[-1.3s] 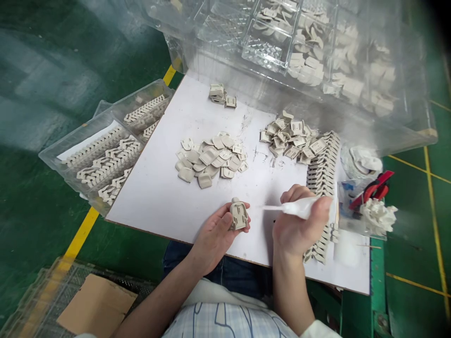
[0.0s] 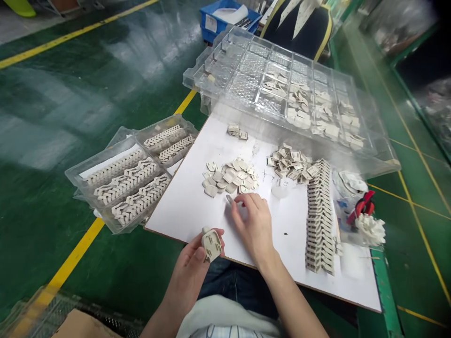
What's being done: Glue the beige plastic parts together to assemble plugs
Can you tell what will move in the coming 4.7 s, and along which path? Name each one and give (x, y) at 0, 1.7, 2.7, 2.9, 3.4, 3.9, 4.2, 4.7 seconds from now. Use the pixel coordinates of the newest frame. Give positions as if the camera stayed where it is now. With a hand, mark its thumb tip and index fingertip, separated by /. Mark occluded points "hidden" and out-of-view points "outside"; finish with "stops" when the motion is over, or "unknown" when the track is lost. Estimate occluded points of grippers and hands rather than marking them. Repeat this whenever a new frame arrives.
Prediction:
beige plastic body with knob: (211, 244) (264, 240) (262, 239) (261, 239) (256, 238) (273, 260) (285, 276) (274, 244)
flat beige plastic cover: (230, 200) (279, 235) (277, 234) (275, 234) (271, 233) (287, 244) (295, 255) (301, 247)
thin applicator stick: hidden (381, 249) (303, 237) (302, 238) (430, 263) hidden hidden hidden
left hand: (202, 243)/(220, 234) (256, 233)/(271, 234) (256, 232)/(270, 234) (254, 232)/(269, 233) (245, 231)/(258, 231) (265, 256)/(282, 258) (286, 278)/(294, 277) (277, 250)/(275, 231)
right hand: (236, 203)/(235, 207) (416, 243)/(399, 257) (335, 225)/(324, 237) (339, 226)/(330, 239) outside (371, 244)/(365, 243) (304, 254)/(293, 259) (300, 256)/(296, 237)

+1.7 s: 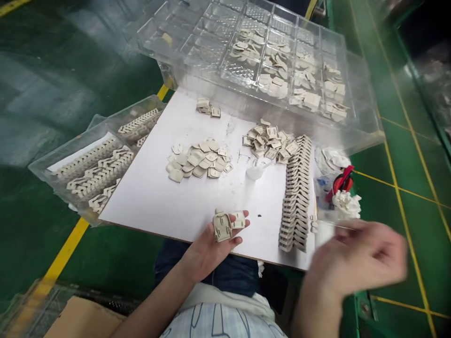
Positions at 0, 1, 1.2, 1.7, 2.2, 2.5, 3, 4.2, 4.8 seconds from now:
beige plastic body with knob: (222, 226) (219, 225) (218, 225) (218, 224) (225, 247) (226, 265) (227, 230) (235, 227) (236, 229)
flat beige plastic cover: (238, 220) (236, 218) (234, 218) (236, 217) (244, 229) (246, 240) (257, 231) (236, 225) (236, 228)
thin applicator stick: (343, 226) (267, 219) (266, 220) (394, 236) hidden hidden hidden hidden hidden
left hand: (211, 219)/(232, 219) (210, 218)/(231, 219) (209, 218)/(229, 218) (205, 217)/(223, 216) (212, 244)/(239, 243) (219, 270)/(241, 264) (225, 237)/(233, 215) (231, 227)/(236, 229) (231, 229)/(235, 236)
right hand: (378, 219)/(360, 233) (297, 205)/(289, 217) (301, 206)/(295, 220) outside/(442, 262) (332, 222)/(329, 221) (257, 239)/(248, 244) (255, 240)/(253, 221) (240, 230)/(236, 223) (237, 231)/(235, 229)

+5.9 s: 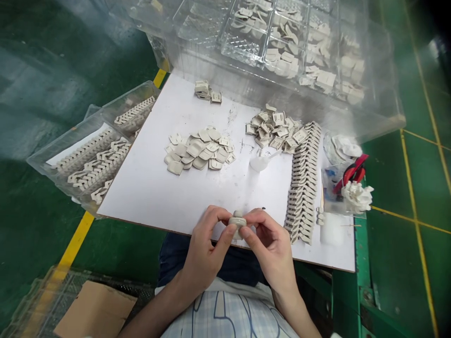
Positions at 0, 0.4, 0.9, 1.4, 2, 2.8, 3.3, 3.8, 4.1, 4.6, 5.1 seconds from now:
beige plastic body with knob: (237, 223) (239, 227) (232, 230) (238, 238) (239, 240) (237, 237) (240, 234) (240, 236) (237, 234) stops
flat beige plastic cover: (237, 221) (239, 226) (232, 228) (238, 232) (240, 232) (238, 231) (239, 231) (240, 234) stops
left hand: (233, 221)/(234, 229) (234, 227)/(235, 236) (235, 229)/(226, 238) (229, 224)/(231, 244) (231, 226)/(231, 245) (226, 220)/(233, 241) (234, 232)/(232, 248) (234, 234)/(234, 249) (235, 230)/(227, 247) (234, 229)/(235, 244) (236, 230)/(232, 242)
right hand: (241, 226)/(239, 228) (242, 230)/(241, 234) (236, 238)/(234, 242) (241, 236)/(242, 240) (243, 237)/(243, 241) (241, 236)/(242, 241) (243, 236)/(242, 240) (240, 237)/(244, 244) (236, 241)/(238, 246) stops

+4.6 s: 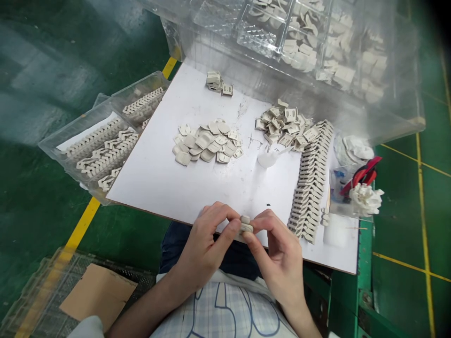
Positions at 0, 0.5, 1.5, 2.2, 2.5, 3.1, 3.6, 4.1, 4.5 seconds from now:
white glue bottle: (267, 160) (267, 160) (267, 160) (267, 160) (267, 160) (267, 161) (251, 169) (228, 171) (228, 171)
beige plastic body with knob: (245, 228) (242, 226) (245, 227) (234, 221) (216, 206) (202, 191) (206, 199) (210, 197) (211, 198)
flat beige plastic cover: (246, 227) (244, 228) (245, 224) (236, 218) (217, 204) (200, 186) (202, 193) (206, 193) (208, 194)
left hand: (240, 221)/(240, 236) (242, 222)/(237, 234) (239, 222)/(240, 233) (231, 228)/(235, 214) (216, 214)/(224, 200) (199, 192)/(212, 184) (202, 201)/(215, 188) (209, 200)/(216, 190) (209, 204)/(217, 190)
right hand: (244, 233)/(246, 238) (244, 233)/(244, 238) (247, 227)/(245, 229) (239, 229)/(232, 225) (226, 214)/(219, 209) (259, 163)/(271, 164) (244, 172)/(248, 168) (299, 133)/(296, 129) (302, 115)/(293, 110)

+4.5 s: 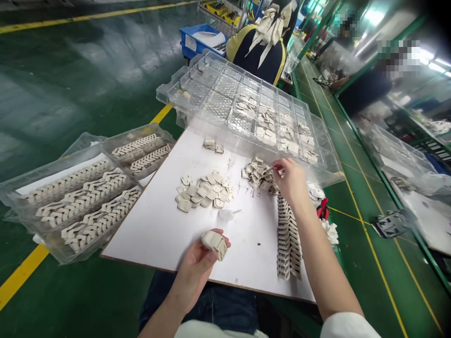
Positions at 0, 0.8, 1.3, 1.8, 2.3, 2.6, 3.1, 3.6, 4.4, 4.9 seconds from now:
white glue bottle: (226, 215) (226, 215) (226, 215) (226, 215) (232, 213) (275, 224) (267, 235) (260, 235) (265, 235) (255, 212)
beige plastic body with knob: (214, 243) (216, 244) (222, 279) (237, 291) (205, 270) (209, 254) (211, 249) stops
flat beige plastic cover: (211, 239) (213, 240) (223, 278) (238, 290) (200, 260) hidden hidden hidden hidden hidden
slotted beige plastic piece: (279, 173) (267, 173) (265, 250) (235, 259) (219, 248) (224, 242) (225, 238) stops
left hand: (215, 249)/(218, 234) (219, 249)/(220, 235) (235, 291)/(231, 267) (244, 304)/(247, 278) (197, 277)/(212, 255) (201, 252)/(215, 241) (201, 245)/(217, 237) stops
right hand: (275, 173)/(269, 168) (268, 179)/(262, 169) (253, 243)/(257, 246) (237, 243)/(219, 259) (232, 216)/(237, 221) (278, 223)/(272, 221) (262, 223)/(264, 243) (253, 223)/(258, 244) (259, 221)/(262, 243) (255, 211)/(250, 215)

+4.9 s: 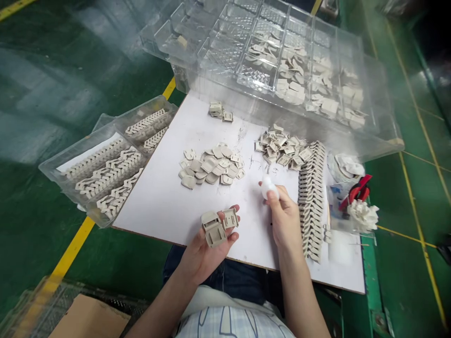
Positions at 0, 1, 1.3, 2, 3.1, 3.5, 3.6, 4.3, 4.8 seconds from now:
beige plastic body with knob: (214, 229) (247, 239) (248, 236) (246, 236) (242, 237) (255, 272) (255, 278) (242, 240) (244, 239)
flat beige plastic cover: hidden hidden hidden hidden hidden (249, 258) (250, 266) (242, 238) (243, 236)
slotted beige plastic piece: (230, 218) (263, 234) (263, 235) (259, 236) (259, 231) (272, 249) (268, 253) (261, 245) (260, 245)
thin applicator stick: hidden (445, 256) (427, 259) (284, 230) hidden hidden hidden hidden hidden
left hand: (202, 225)/(221, 216) (240, 228)/(252, 225) (242, 227)/(253, 223) (239, 227)/(252, 224) (234, 226)/(248, 224) (250, 279)/(267, 261) (252, 290)/(266, 272) (258, 254)/(251, 233) (262, 253)/(253, 232)
right hand: (268, 189)/(262, 192) (402, 226)/(397, 236) outside (318, 217)/(308, 227) (440, 240)/(439, 253) (293, 248)/(281, 263) (279, 247)/(262, 255) (262, 259)/(264, 240) (260, 255)/(260, 239)

